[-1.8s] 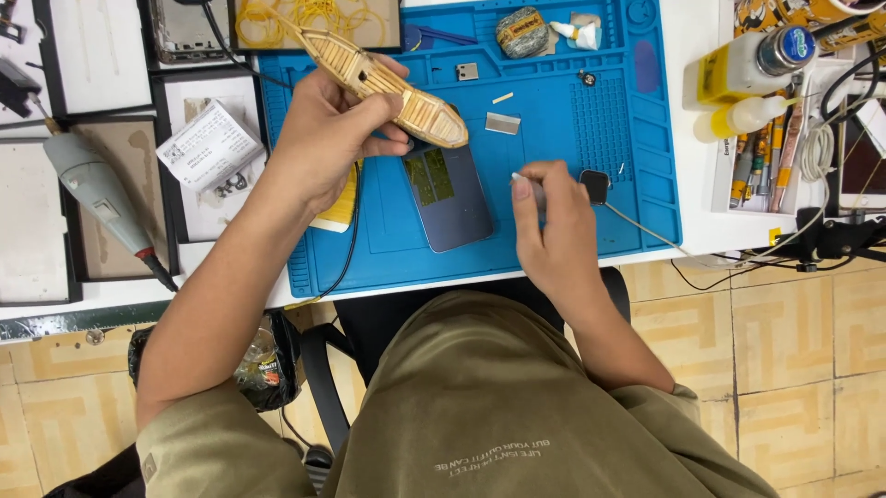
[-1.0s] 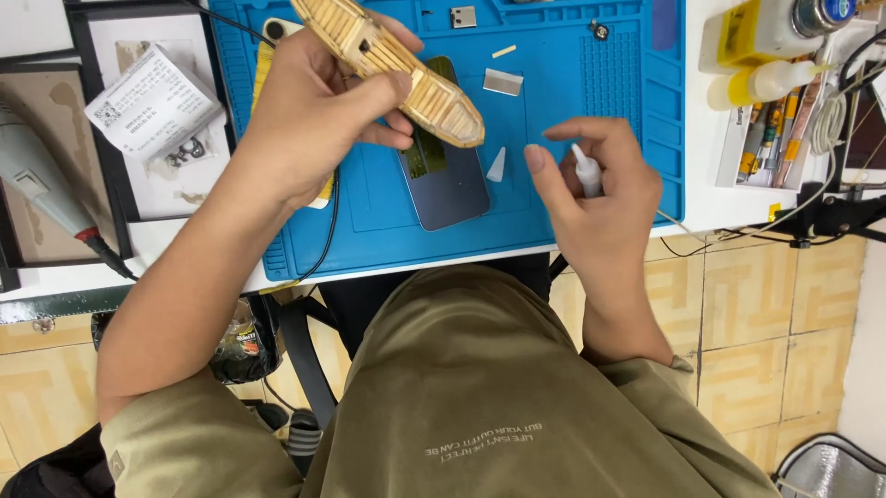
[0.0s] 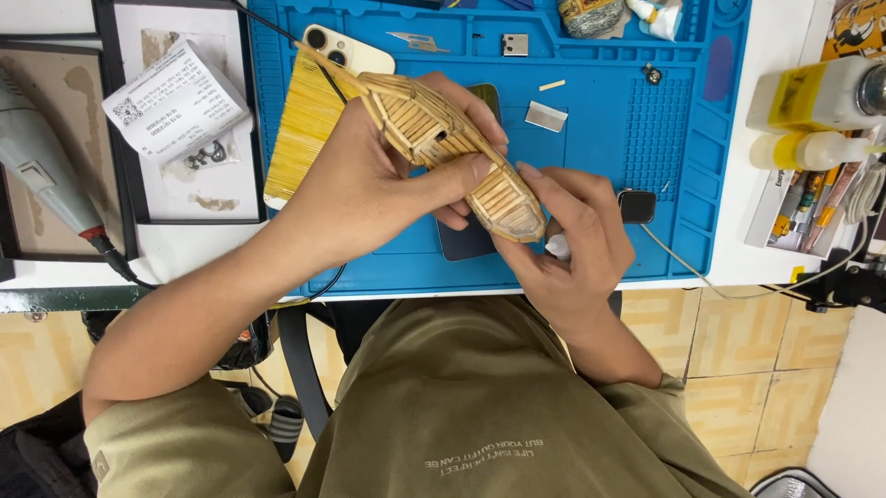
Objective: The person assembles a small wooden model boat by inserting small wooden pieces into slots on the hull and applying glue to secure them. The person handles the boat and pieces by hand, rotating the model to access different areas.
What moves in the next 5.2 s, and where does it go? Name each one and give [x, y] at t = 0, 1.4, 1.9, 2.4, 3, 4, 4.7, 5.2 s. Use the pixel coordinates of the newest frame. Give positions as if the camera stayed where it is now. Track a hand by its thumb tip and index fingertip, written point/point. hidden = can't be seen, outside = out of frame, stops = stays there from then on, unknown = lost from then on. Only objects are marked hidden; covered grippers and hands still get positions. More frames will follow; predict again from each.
wooden model boat: [454, 149] [490, 148] [480, 164] [478, 165] [480, 181] stops
small white glue bottle: [559, 246] [603, 247] [663, 145] [629, 161] [617, 233] [603, 229] stops
left hand: [497, 158]/[500, 144] [492, 206]/[526, 129] [473, 215]/[511, 138] [479, 220]/[514, 144] [486, 234]/[514, 159] stops
right hand: [486, 205]/[530, 176] [556, 254]/[596, 151] [615, 160]/[797, 31] [636, 173]/[719, 69] [654, 254]/[663, 219] [632, 244]/[642, 220] [623, 247]/[632, 225] [624, 249]/[635, 224]

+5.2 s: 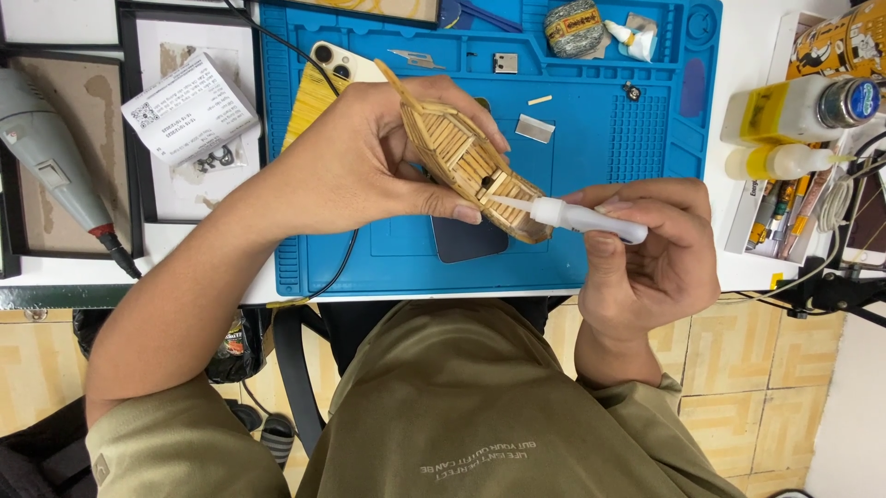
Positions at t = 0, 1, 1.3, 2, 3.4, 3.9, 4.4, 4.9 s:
wooden model boat: [471, 166] [473, 170] [474, 170] [475, 170] [477, 184] stops
small white glue bottle: [577, 217] [589, 215] [587, 215] [595, 215] [586, 211] [589, 216] [570, 224] [617, 224]
right hand: [600, 231]/[611, 211] [615, 231]/[623, 211] [614, 229]/[621, 211] [620, 230]/[629, 207] [614, 232]/[624, 208] [610, 234]/[628, 213] [592, 240]/[603, 217] [645, 241]/[659, 214]

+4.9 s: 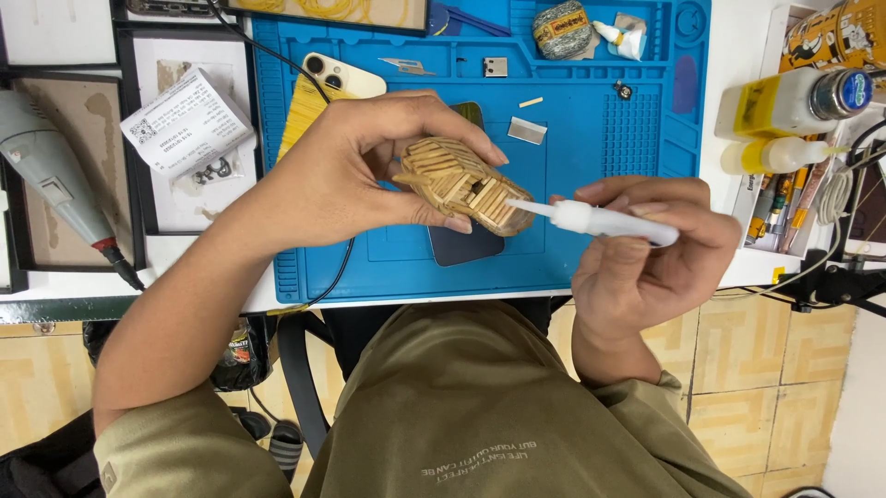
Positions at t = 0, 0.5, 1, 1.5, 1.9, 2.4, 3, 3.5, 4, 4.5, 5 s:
wooden model boat: [464, 183] [469, 180] [467, 174] [469, 184] [465, 189] [466, 116] [434, 76] [441, 70] [448, 65] [455, 69] [455, 69]
small white glue bottle: [602, 221] [607, 203] [644, 149] [626, 191] [613, 189] [589, 182] [559, 183] [564, 195] [566, 196] [606, 193] [619, 202]
translucent conical glue cap: hidden hidden hidden hidden hidden [514, 214] [514, 214] [514, 214] [514, 214] [514, 214] [535, 205]
left hand: [467, 230]/[492, 157] [474, 225]/[498, 149] [471, 217]/[498, 144] [469, 225]/[505, 143] [467, 230]/[506, 153] [447, 138]/[471, 44] [441, 173]/[436, 24] [405, 109]/[414, 48] [407, 92]/[406, 11] [508, 168]/[495, 127] [534, 207]/[545, 195]
right hand: [629, 238]/[645, 210] [643, 218]/[654, 192] [639, 179]/[651, 111] [620, 216]/[634, 180] [602, 212]/[627, 177] [559, 188]/[603, 172] [538, 192]/[570, 176] [545, 203]/[579, 185] [544, 206]/[577, 187] [575, 202]/[619, 187] [594, 203]/[631, 194]

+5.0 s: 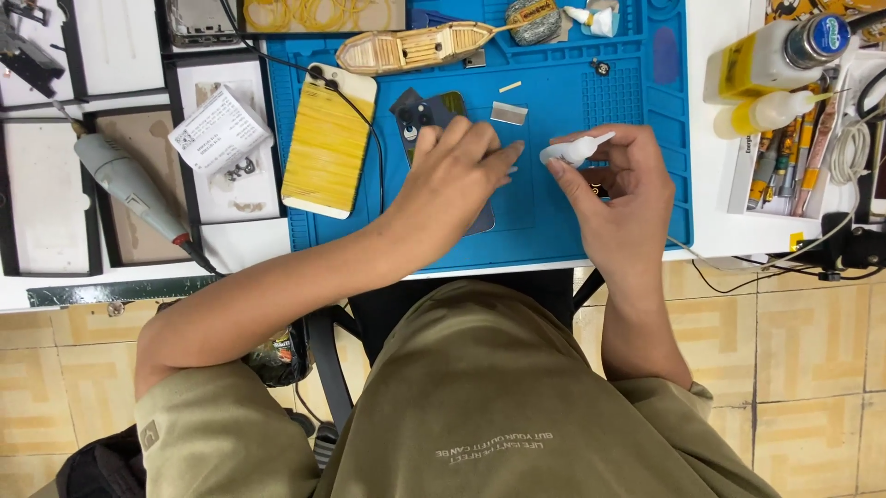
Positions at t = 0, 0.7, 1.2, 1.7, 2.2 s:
small white glue bottle: [573, 151] [484, 160] [483, 154] [467, 170] [475, 166]
translucent conical glue cap: [511, 170] [459, 125] [461, 132] [449, 140] [449, 126]
left hand: [504, 168]/[513, 156] [463, 119]/[463, 108] [467, 126]/[460, 126] [460, 129]/[445, 144] [463, 133]/[453, 141]
right hand: [552, 155]/[582, 141] [479, 177]/[478, 147] [486, 172]/[489, 139] [467, 181]/[463, 153] [471, 181]/[465, 152]

